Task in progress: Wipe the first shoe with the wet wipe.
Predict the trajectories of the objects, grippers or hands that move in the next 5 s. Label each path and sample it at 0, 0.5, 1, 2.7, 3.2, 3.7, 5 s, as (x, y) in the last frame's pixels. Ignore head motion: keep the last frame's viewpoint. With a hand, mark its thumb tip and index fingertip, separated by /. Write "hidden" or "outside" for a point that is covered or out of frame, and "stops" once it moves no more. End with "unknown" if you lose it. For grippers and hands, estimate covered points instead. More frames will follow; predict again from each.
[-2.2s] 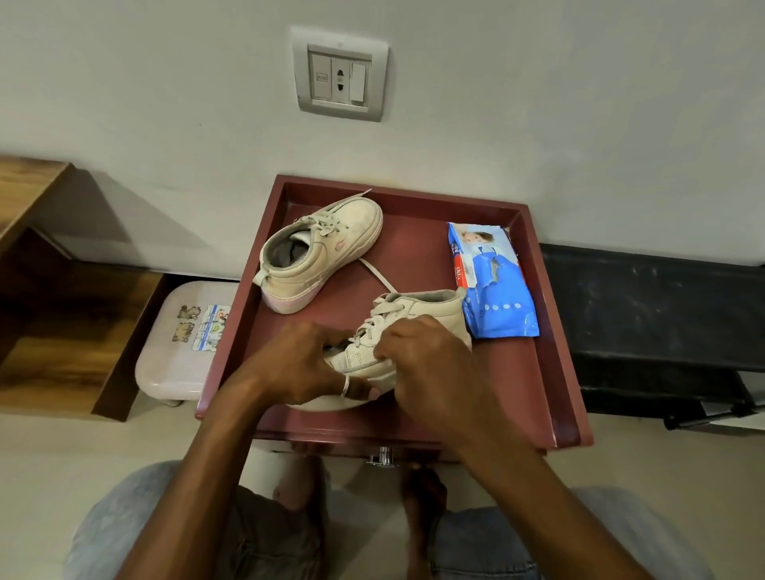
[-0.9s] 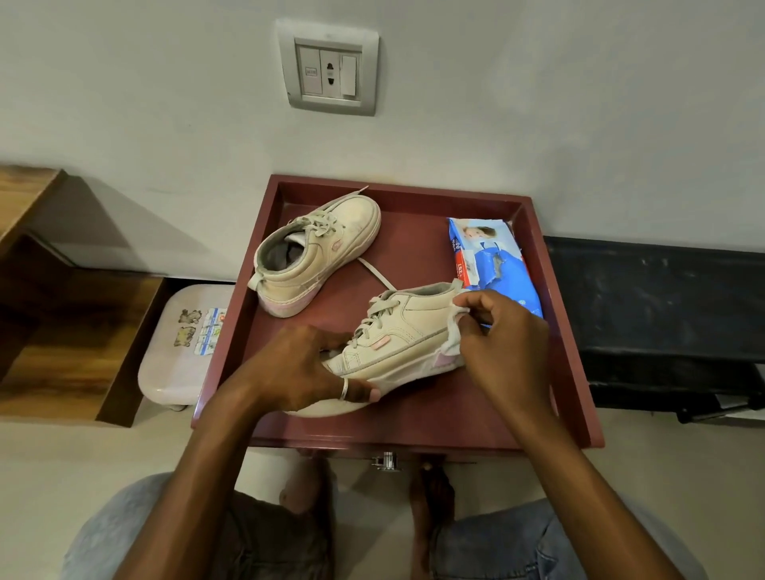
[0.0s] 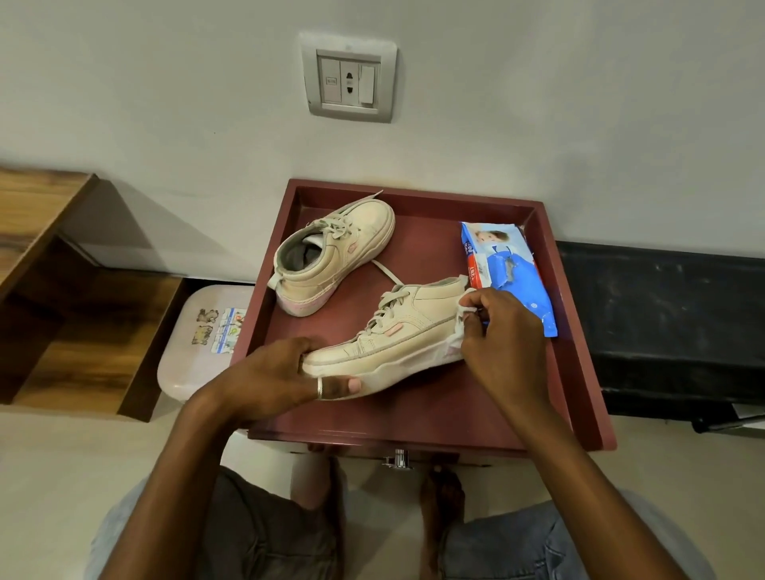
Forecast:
cream sneaker with pink trim: (392, 336) (407, 331) (407, 356) hidden (411, 313) (408, 315) (395, 332)
white wet wipe: (460, 321) (316, 344) (322, 373) (330, 333) (336, 337) (352, 330) (454, 324)
left hand: (360, 390)/(348, 361) (337, 374)/(335, 343) (328, 400)/(342, 349) unknown
right hand: (471, 313)/(464, 303) (340, 348)/(316, 341) (330, 359)/(312, 351) (342, 350)/(321, 334) (364, 341)/(342, 326) (388, 345)/(359, 318) (470, 326)/(464, 312)

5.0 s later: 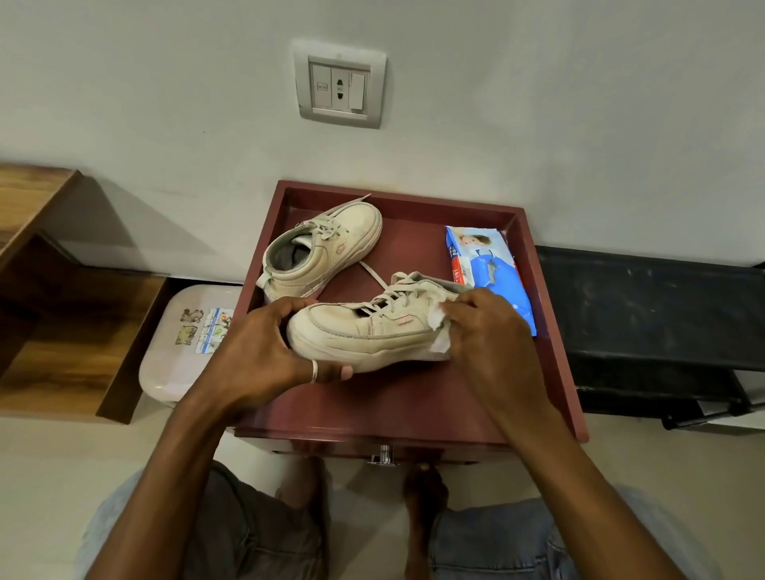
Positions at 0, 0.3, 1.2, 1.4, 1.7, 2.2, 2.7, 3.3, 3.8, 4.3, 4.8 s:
white wet wipe: (439, 322) (386, 307) (420, 309) (460, 316) (351, 335) (349, 343) (373, 329) (361, 326) (362, 326) (393, 345) (417, 333)
left hand: (351, 376)/(332, 309) (343, 382)/(332, 328) (336, 378)/(333, 332) (337, 378)/(334, 333) (344, 378)/(335, 331) (343, 369)/(337, 332) (351, 369)/(338, 330) (350, 367)/(339, 326) (349, 365)/(335, 330) (344, 374)/(339, 336) (332, 391)/(331, 360)
right hand: (453, 324)/(447, 311) (405, 341)/(386, 314) (436, 342)/(417, 325) (474, 327)/(465, 314) (375, 347)/(356, 327) (359, 343)/(344, 332) (394, 330)/(382, 318) (368, 343)/(360, 324) (383, 346)/(362, 329) (402, 334)/(390, 323) (434, 342)/(414, 331)

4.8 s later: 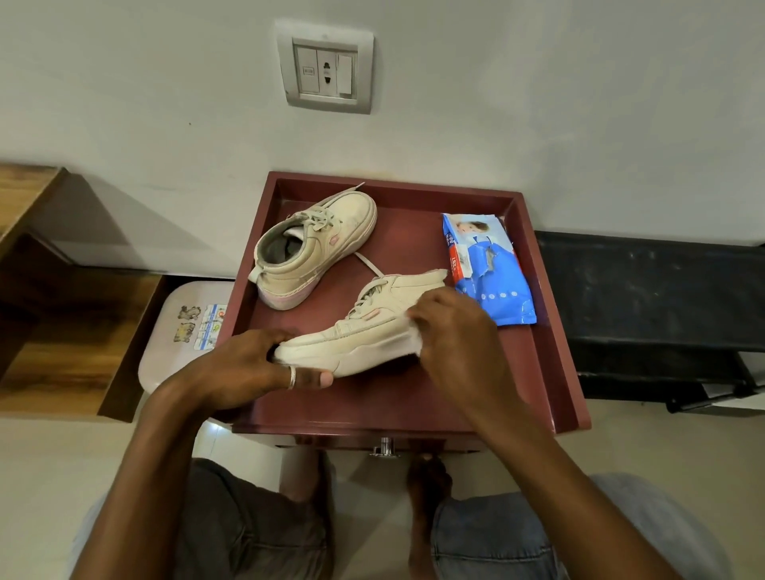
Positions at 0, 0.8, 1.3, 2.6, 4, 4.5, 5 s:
cream sneaker with pink trim: (368, 328) (371, 331) (371, 325) (394, 295) (386, 289) (380, 291) (380, 290)
white wet wipe: (414, 324) (445, 311) (444, 298) (297, 321) (353, 304) (393, 322) (396, 322)
left hand: (326, 385)/(326, 354) (322, 388)/(326, 353) (326, 380)/(326, 346) (337, 321)/(311, 289) (350, 329)/(315, 283) (322, 299)/(318, 287) (319, 300)/(318, 295)
right hand: (431, 332)/(411, 322) (460, 304)/(449, 305) (462, 303)/(448, 302) (309, 305)/(295, 298) (380, 307)/(365, 302) (403, 317)/(392, 323) (398, 308)/(398, 312)

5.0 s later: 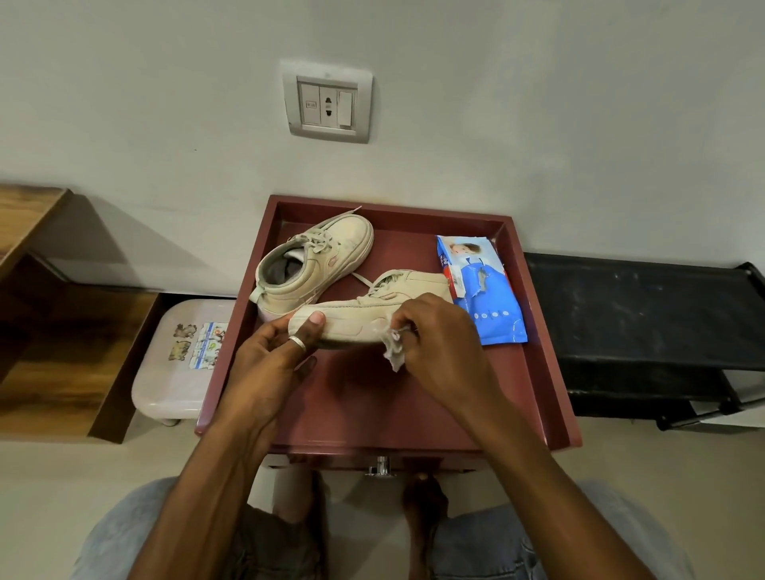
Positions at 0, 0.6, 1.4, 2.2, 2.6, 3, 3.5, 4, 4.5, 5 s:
cream sneaker with pink trim: (378, 311) (371, 314) (363, 325) (361, 338) (361, 340) (360, 340) (361, 341) (367, 364) (369, 372) (377, 334)
white wet wipe: (393, 342) (363, 330) (378, 361) (376, 361) (439, 351) (438, 352) (449, 347) (451, 370) (451, 372) (461, 322)
left hand: (319, 321)/(318, 315) (312, 321)/(315, 322) (341, 337)/(320, 326) (326, 346)/(323, 334) (328, 346)/(320, 333) (335, 352)/(320, 335) (331, 355)/(309, 335) (321, 416)/(306, 344) (414, 416)/(393, 297) (401, 363)/(376, 286)
right hand: (395, 329)/(395, 332) (372, 330)/(360, 324) (389, 352)/(370, 336) (389, 362)/(371, 349) (453, 344)/(439, 332) (454, 346)/(441, 332) (459, 351)/(449, 345) (455, 363)/(436, 362) (458, 377)/(444, 375) (467, 319)/(457, 296)

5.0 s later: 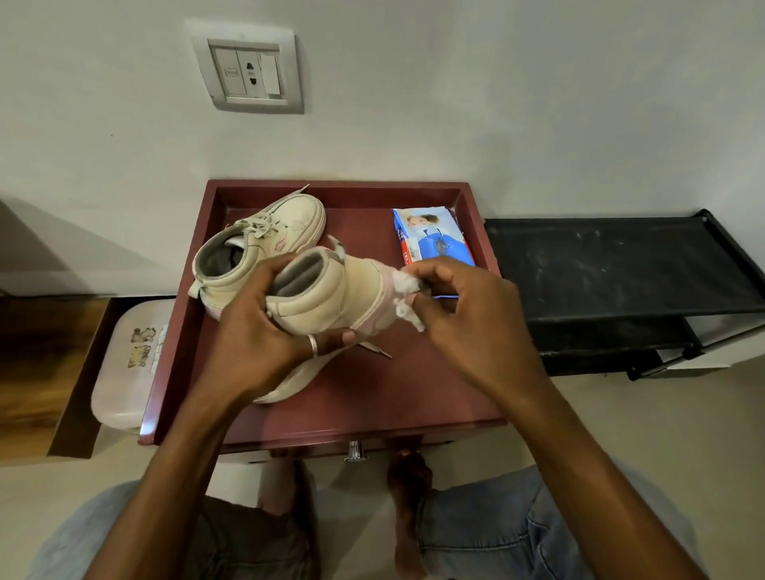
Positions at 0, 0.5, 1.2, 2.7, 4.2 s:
cream sneaker with pink trim: (320, 318) (326, 338) (323, 330) (340, 356) (368, 339)
white wet wipe: (406, 297) (392, 287) (401, 298) (347, 302) (250, 344)
left hand: (349, 346)/(315, 266) (342, 377)/(328, 289) (346, 363)/(330, 281) (265, 407)/(253, 347) (281, 376)/(269, 304)
right hand: (413, 292)/(399, 269) (405, 294)/(377, 280) (406, 287)/(392, 281) (362, 281)/(342, 273) (259, 330)/(249, 318)

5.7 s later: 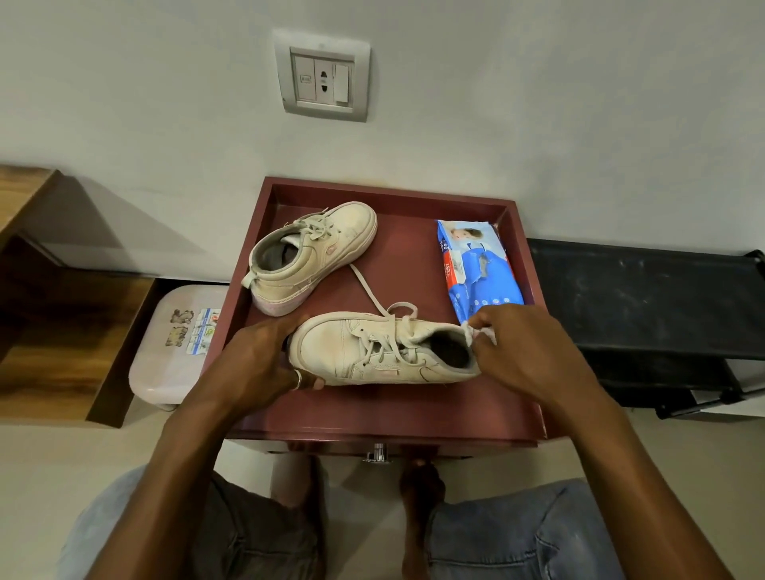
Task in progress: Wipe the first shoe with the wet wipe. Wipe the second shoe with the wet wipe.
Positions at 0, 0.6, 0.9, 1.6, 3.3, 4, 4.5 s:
cream sneaker with pink trim: (382, 349) (383, 330) (422, 244) (423, 213) (384, 259) stops
cream sneaker with pink trim: (312, 256) (312, 256) (315, 252) (258, 180) (374, 374) (366, 364) (361, 356)
white wet wipe: (478, 334) (497, 304) (508, 287) (481, 257) (527, 291) (347, 322) (364, 319)
left hand: (321, 383)/(322, 316) (321, 371)/(302, 278) (301, 304)/(268, 231) (243, 236)/(218, 241) (316, 375)/(312, 356) unknown
right hand: (477, 328)/(468, 324) (457, 308)/(452, 305) (492, 275)/(500, 307) (464, 233)/(469, 271) (552, 247)/(521, 283) (371, 332)/(351, 304) (391, 334)/(363, 298)

